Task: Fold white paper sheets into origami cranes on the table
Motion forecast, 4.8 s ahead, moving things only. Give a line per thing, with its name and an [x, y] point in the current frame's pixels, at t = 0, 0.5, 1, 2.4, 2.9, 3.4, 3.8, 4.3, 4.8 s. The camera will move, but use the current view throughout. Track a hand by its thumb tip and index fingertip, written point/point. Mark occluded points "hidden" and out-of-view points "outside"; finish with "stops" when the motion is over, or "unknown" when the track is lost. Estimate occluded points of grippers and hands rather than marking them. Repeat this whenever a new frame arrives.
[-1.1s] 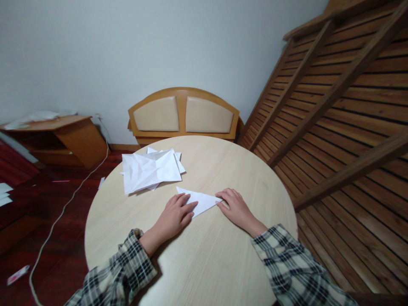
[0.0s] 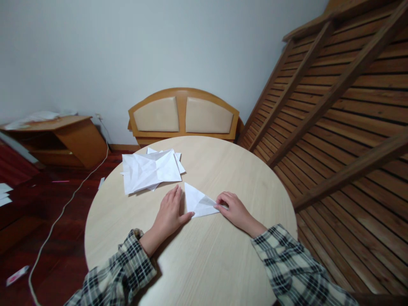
folded white origami paper: [198, 202] [197, 198] [196, 192] [200, 204] [199, 207] [203, 213] [210, 201] [210, 201] [204, 204]
left hand: [190, 212]/[183, 188] [192, 209]/[192, 199] [189, 198]/[189, 196] [193, 200]/[196, 201] [193, 199]/[193, 200] [197, 205]/[196, 206] [201, 210]/[193, 186] [198, 216]/[201, 191] [189, 213]/[196, 190]
right hand: [215, 206]/[217, 206] [216, 204]/[218, 208] [210, 208]/[214, 207] [207, 201]/[204, 199] [204, 206]/[202, 196] [200, 215]/[199, 210] [208, 208]/[204, 202] [206, 210]/[203, 199] [203, 212]/[202, 191]

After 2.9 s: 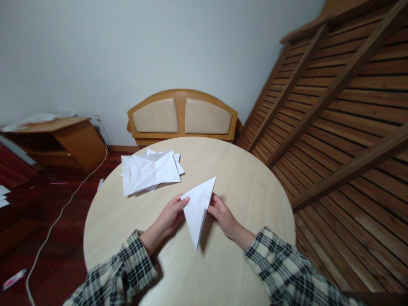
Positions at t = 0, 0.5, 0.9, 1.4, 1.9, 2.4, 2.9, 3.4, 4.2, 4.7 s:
folded white origami paper: [198, 207] [202, 214] [209, 201] [209, 201] [203, 204] [194, 206] [191, 206] [196, 206] stops
left hand: [192, 199]/[192, 200] [196, 205]/[195, 206] [200, 210]/[192, 186] [197, 217]/[200, 192] [188, 214]/[195, 190] [191, 205]/[196, 198] [192, 201]/[194, 195] [189, 202]/[187, 192] [188, 205]/[192, 197] [181, 205]/[191, 199]
right hand: [203, 206]/[201, 196] [199, 215]/[198, 210] [207, 208]/[203, 202] [205, 211]/[202, 199] [202, 212]/[201, 191] [208, 211]/[199, 192] [210, 214]/[194, 195] [214, 211]/[198, 198] [215, 205]/[205, 197] [215, 206]/[203, 200]

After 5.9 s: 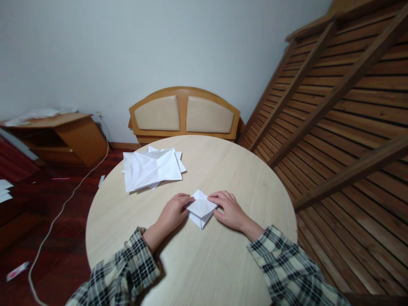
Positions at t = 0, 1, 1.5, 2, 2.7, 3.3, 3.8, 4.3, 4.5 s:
left hand: [185, 209]/[196, 201] [189, 197]/[195, 193] [191, 194]/[194, 192] [190, 190]/[192, 196] [192, 193]/[196, 191] [197, 199]/[198, 195] [195, 197]/[198, 198] [197, 200]/[196, 199] [199, 201]/[195, 201]
right hand: [214, 209]/[206, 201] [212, 197]/[206, 197] [212, 193]/[211, 198] [211, 193]/[214, 200] [212, 191]/[211, 196] [211, 192]/[211, 197] stops

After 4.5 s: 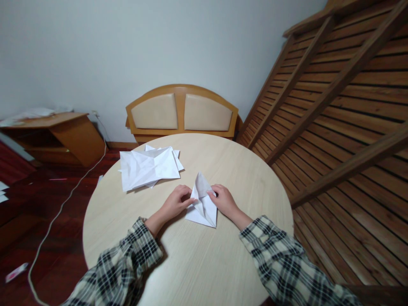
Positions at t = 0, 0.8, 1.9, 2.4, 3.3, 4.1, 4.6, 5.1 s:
left hand: [197, 199]/[193, 199] [196, 200]/[191, 199] [186, 192]/[187, 192] [186, 193]/[188, 190] [186, 193]/[188, 190] [186, 193]/[189, 187] [185, 194]/[191, 194] [187, 195]/[191, 194]
right hand: [208, 191]/[209, 197] [207, 192]/[209, 198] [209, 188]/[205, 196] [207, 194]/[202, 193] [205, 195]/[203, 195] stops

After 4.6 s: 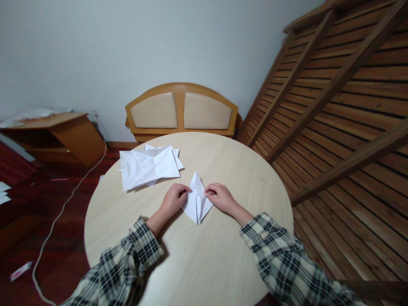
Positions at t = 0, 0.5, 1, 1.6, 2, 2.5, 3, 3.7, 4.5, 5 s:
left hand: [185, 193]/[191, 193] [187, 193]/[191, 193] [197, 198]/[193, 193] [196, 204]/[193, 194] [195, 199]/[193, 194] [192, 197]/[192, 194] [192, 198]/[192, 194] [197, 200]/[193, 194] [197, 203]/[193, 194] [198, 204]/[197, 192]
right hand: [206, 194]/[205, 195] [204, 196]/[204, 195] [200, 201]/[203, 196] [203, 210]/[202, 209] [204, 218]/[199, 220] [203, 221]/[201, 223] [201, 213]/[203, 213] [199, 218]/[202, 214] [199, 210]/[196, 199] [199, 210]/[195, 199]

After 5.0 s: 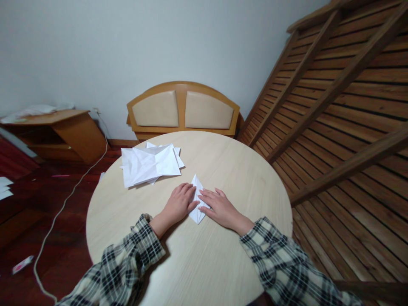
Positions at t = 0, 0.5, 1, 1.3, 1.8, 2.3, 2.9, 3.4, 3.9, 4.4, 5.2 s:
folded white origami paper: [198, 200] [201, 207] [204, 212] [204, 211] [200, 199] [198, 194] stops
left hand: [198, 202]/[198, 190] [201, 209]/[203, 193] [203, 216]/[207, 197] [201, 213]/[205, 198] [193, 198]/[197, 193] [192, 198]/[197, 194] [198, 201]/[200, 191] [198, 207]/[195, 191] [196, 207]/[193, 191] stops
right hand: [199, 208]/[195, 198] [199, 206]/[198, 192] [202, 201]/[203, 189] [203, 198]/[205, 187] [206, 196]/[209, 187] [210, 197]/[209, 190] [193, 212]/[197, 190] [193, 212]/[198, 190] [195, 210]/[198, 191] [200, 204]/[202, 189] [212, 194]/[204, 193]

